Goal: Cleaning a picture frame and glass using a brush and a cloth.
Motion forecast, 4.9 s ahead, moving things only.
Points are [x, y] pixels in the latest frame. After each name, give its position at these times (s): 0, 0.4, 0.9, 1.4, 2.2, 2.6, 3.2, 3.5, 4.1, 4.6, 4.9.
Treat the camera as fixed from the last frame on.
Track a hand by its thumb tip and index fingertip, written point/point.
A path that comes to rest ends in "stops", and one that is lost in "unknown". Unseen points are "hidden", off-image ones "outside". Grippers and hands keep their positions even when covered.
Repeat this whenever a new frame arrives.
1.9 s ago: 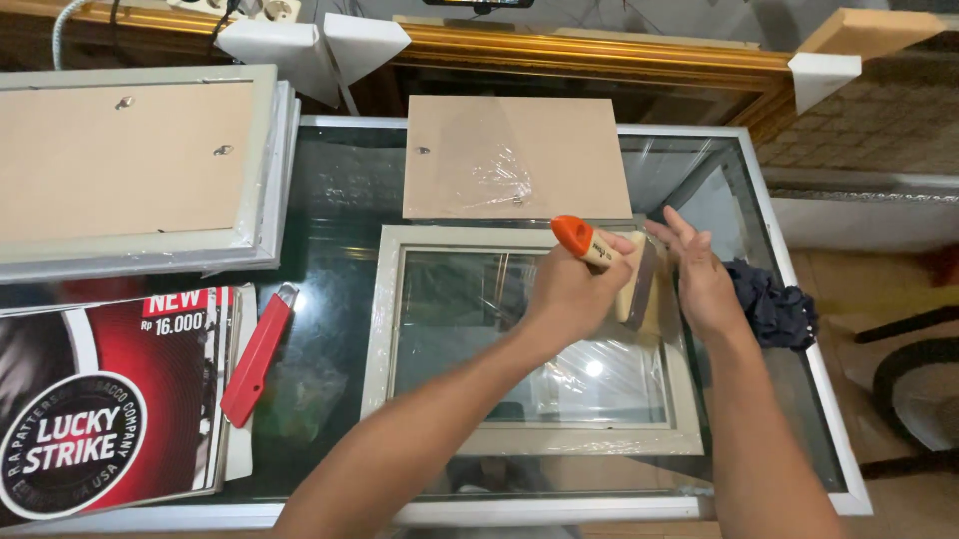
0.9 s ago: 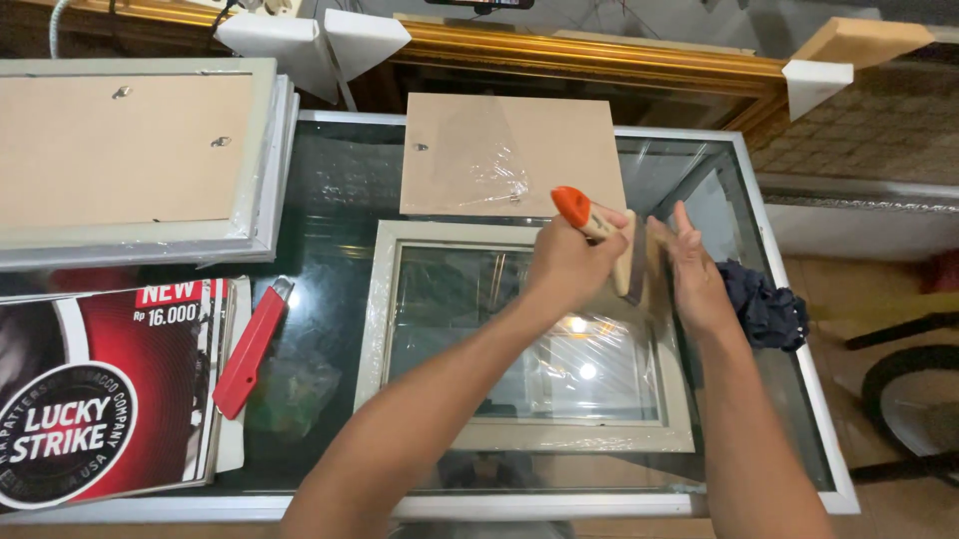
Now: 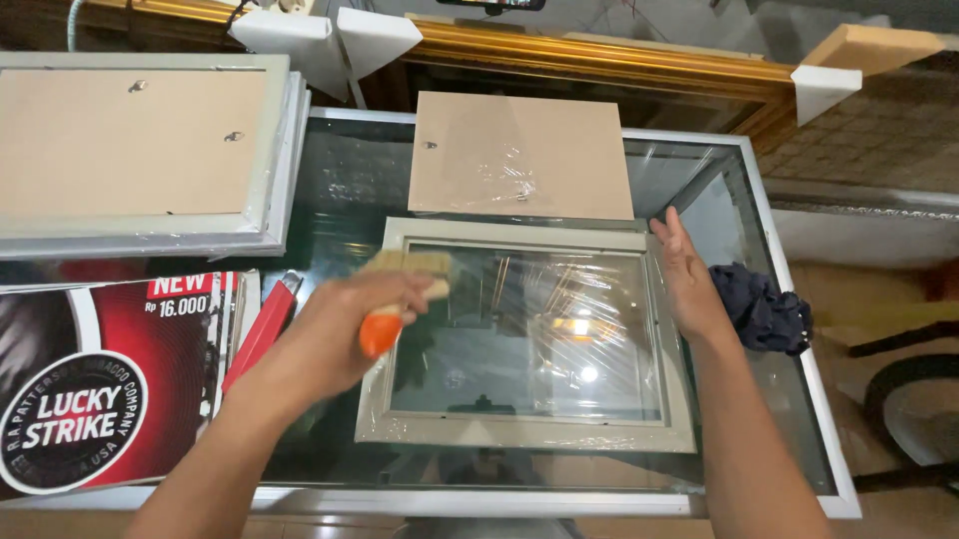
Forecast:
wide paintbrush with orange-tipped wooden handle: [396, 296] [452, 347] [618, 239] [665, 318] [435, 382] [341, 390] [511, 356] [346, 349] [436, 165] [483, 192] [520, 358]
left hand: [405, 323]/[420, 316] [434, 378]/[467, 353] [633, 242]/[634, 244] [703, 338]/[710, 332] [441, 381]/[441, 375] [356, 397]/[359, 392] [518, 354]/[521, 341] [361, 352]/[366, 340] [442, 182]/[453, 182] [498, 213]/[503, 206] [536, 373]/[539, 358]
right hand: [674, 237]/[672, 208] [672, 241]/[670, 213] [695, 227]/[678, 212] [764, 226]/[694, 203] [722, 229]/[678, 208] [647, 247]/[647, 222] [643, 241]/[639, 217] [633, 252]/[629, 229] stops

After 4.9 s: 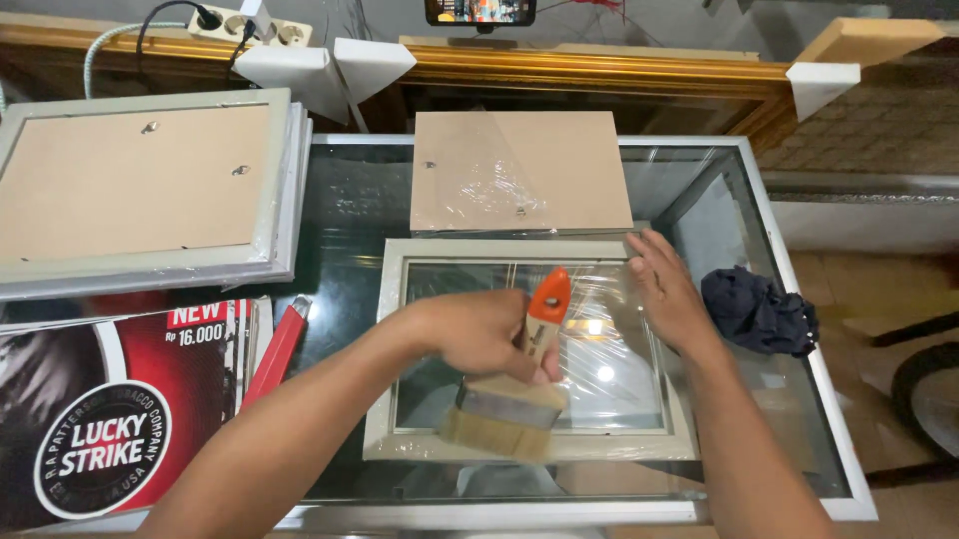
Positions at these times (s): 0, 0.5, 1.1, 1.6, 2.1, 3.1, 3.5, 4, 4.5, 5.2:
wide paintbrush with orange-tipped wooden handle: [523, 371] [585, 339] [606, 358] [658, 324] [629, 213] [392, 261] [598, 271] [364, 310] [627, 410] [384, 394]
left hand: [538, 386]/[542, 370] [611, 354]/[606, 344] [630, 372]/[625, 358] [676, 341]/[673, 325] [647, 201]/[647, 199] [408, 255]/[409, 244] [615, 272]/[611, 260] [379, 306]/[372, 308] [635, 416]/[635, 404] [398, 397]/[407, 391]
right hand: [634, 263]/[626, 239] [639, 260]/[629, 239] [659, 250]/[634, 232] [720, 223]/[679, 196] [676, 241]/[663, 215] [657, 283]/[637, 246] [661, 282]/[636, 251] [652, 279]/[636, 251] stops

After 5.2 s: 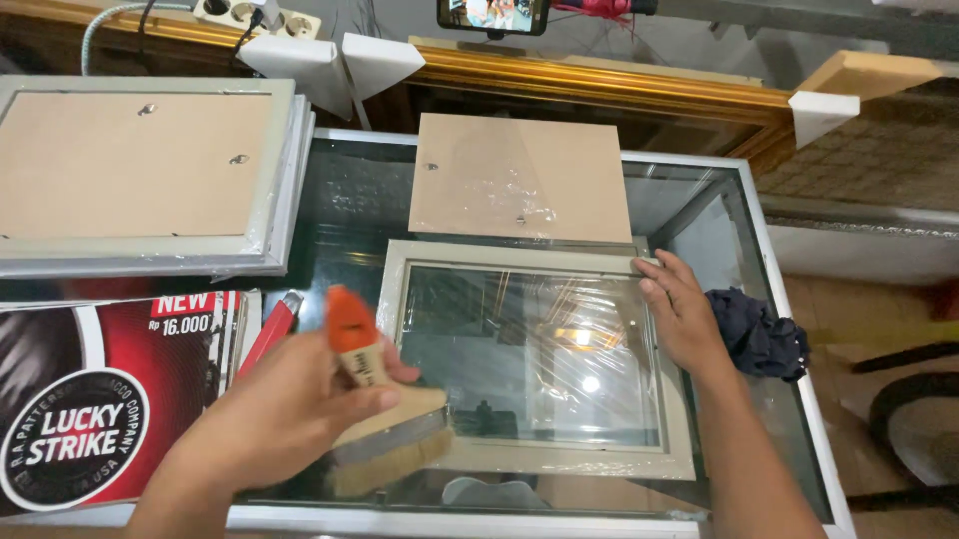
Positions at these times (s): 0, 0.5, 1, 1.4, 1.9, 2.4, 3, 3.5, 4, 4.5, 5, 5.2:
wide paintbrush with orange-tipped wooden handle: [375, 395] [437, 229] [497, 505] [517, 288] [554, 357] [605, 337] [664, 381] [609, 386] [488, 246] [722, 266] [431, 314] [422, 416]
left hand: [389, 399]/[398, 393] [457, 217]/[462, 215] [503, 512]/[522, 496] [537, 288]/[526, 274] [558, 366]/[589, 363] [621, 343]/[614, 326] [672, 395]/[705, 392] [620, 407]/[613, 365] [385, 244]/[396, 231] [395, 253]/[400, 243] [352, 238]/[362, 221] [387, 243]/[383, 231]
right hand: [645, 286]/[637, 266] [642, 286]/[633, 263] [639, 286]/[631, 264] [638, 284]/[631, 263] [638, 284]/[630, 262] [668, 273]/[647, 248] [748, 261]/[717, 226] [658, 403]/[607, 346] [473, 249]/[476, 221] [716, 278]/[714, 249] [438, 336]/[395, 305] [416, 437]/[381, 407]

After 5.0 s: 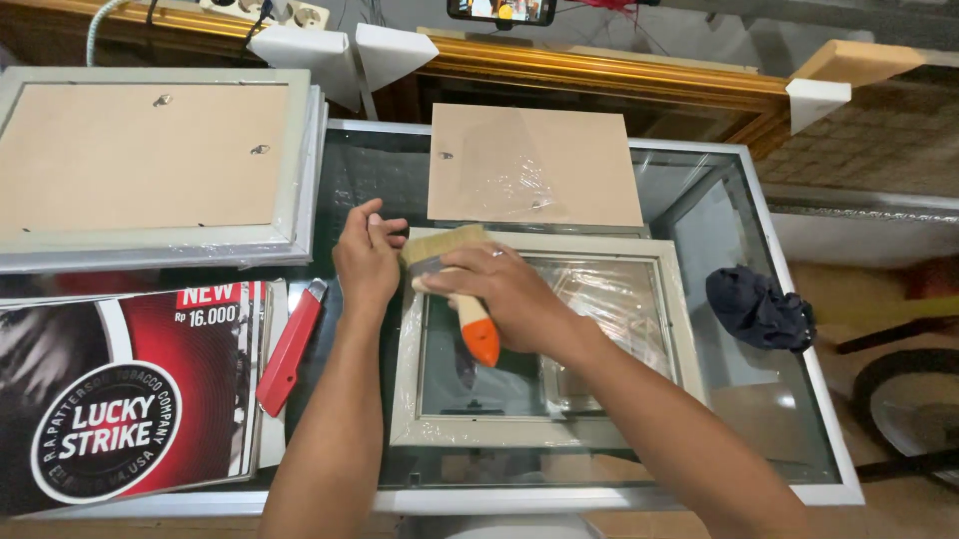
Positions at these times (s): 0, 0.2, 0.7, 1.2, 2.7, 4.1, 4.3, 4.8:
wide paintbrush with orange-tipped wooden handle: [460, 292] [458, 389] [502, 418] [804, 438] [622, 204] [494, 434] [485, 405] [465, 342]
left hand: [373, 221]/[381, 205] [408, 226]/[403, 214] [423, 232]/[412, 228] [426, 235]/[412, 228] [430, 238]/[412, 229] [429, 232]/[413, 229] [431, 233]/[414, 230] [421, 230]/[418, 230]
right hand: [466, 314]/[426, 283] [452, 409]/[419, 381] [491, 426]/[476, 387] [779, 441]/[775, 399] [618, 226]/[607, 205] [513, 459]/[469, 423] [500, 426]/[474, 404] [454, 358]/[445, 339]

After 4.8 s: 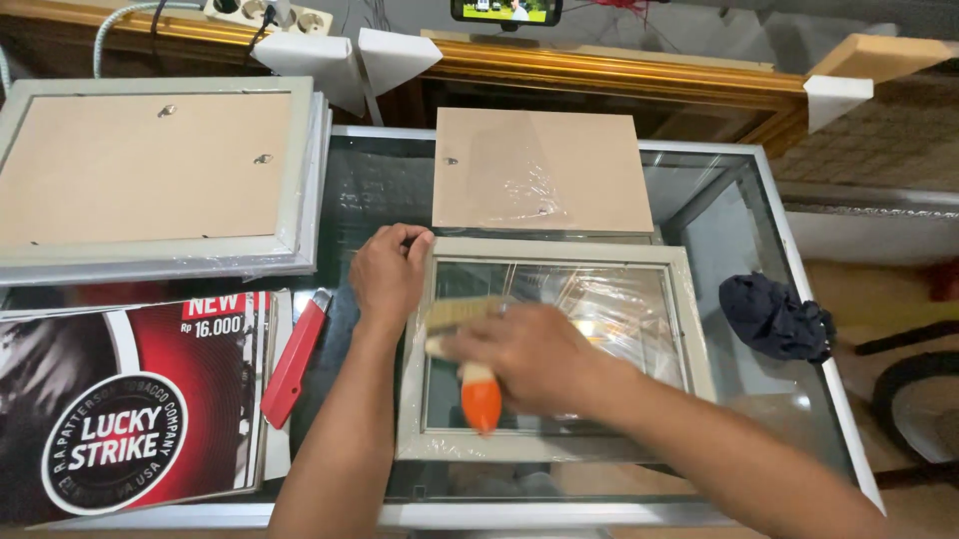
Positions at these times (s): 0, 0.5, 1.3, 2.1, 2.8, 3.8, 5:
wide paintbrush with orange-tipped wooden handle: [472, 358] [467, 291] [714, 257] [732, 295] [630, 323] [737, 410] [633, 289]
left hand: [428, 240]/[425, 240] [406, 236]/[414, 223] [412, 234]/[412, 229] [416, 238]/[419, 234] [423, 239]/[420, 241] [417, 239]/[417, 240] [429, 239]/[416, 240]
right hand: [461, 373]/[452, 355] [457, 308]/[454, 290] [699, 255]/[699, 235] [710, 297]/[703, 272] [601, 323]/[599, 300] [720, 405]/[705, 369] [616, 299]/[604, 279]

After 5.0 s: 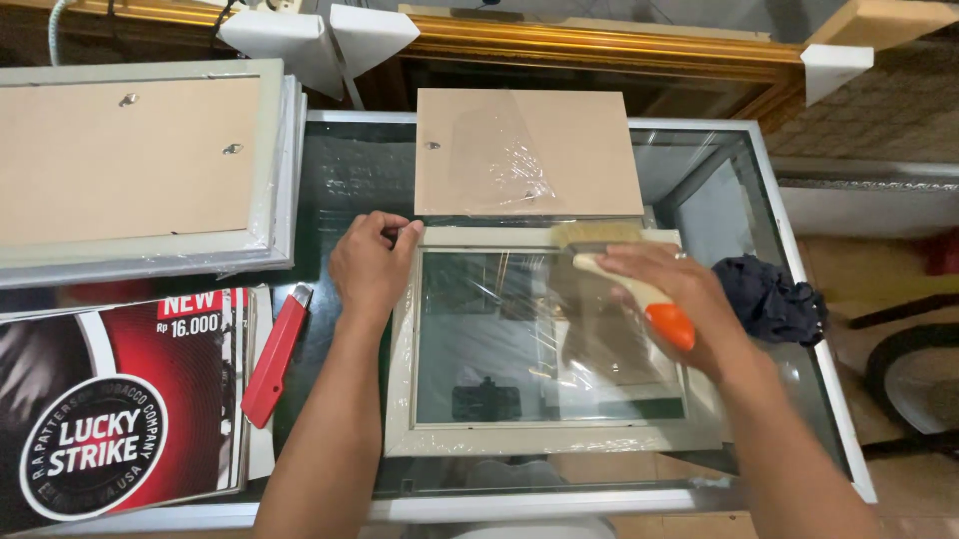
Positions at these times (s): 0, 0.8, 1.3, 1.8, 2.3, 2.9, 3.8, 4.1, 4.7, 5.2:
wide paintbrush with orange-tipped wooden handle: [628, 280] [585, 404] [529, 343] [485, 299] [451, 290] [463, 416] [458, 370] [590, 317] [504, 246] [701, 234]
left hand: [418, 230]/[404, 231] [419, 228]/[404, 228] [420, 230]/[408, 231] [403, 230]/[396, 215] [359, 213]/[372, 201] [410, 229]/[408, 223] [405, 231]/[403, 218] [407, 234]/[406, 222] [384, 222]/[398, 210] [412, 236]/[407, 222]
right hand: [610, 291]/[598, 270] [582, 436]/[537, 401] [518, 367]/[506, 345] [483, 320]/[450, 288] [471, 317]/[431, 283] [453, 434]/[433, 404] [455, 394]/[443, 357] [566, 320]/[556, 302] [488, 244]/[495, 242] [681, 232]/[675, 216]

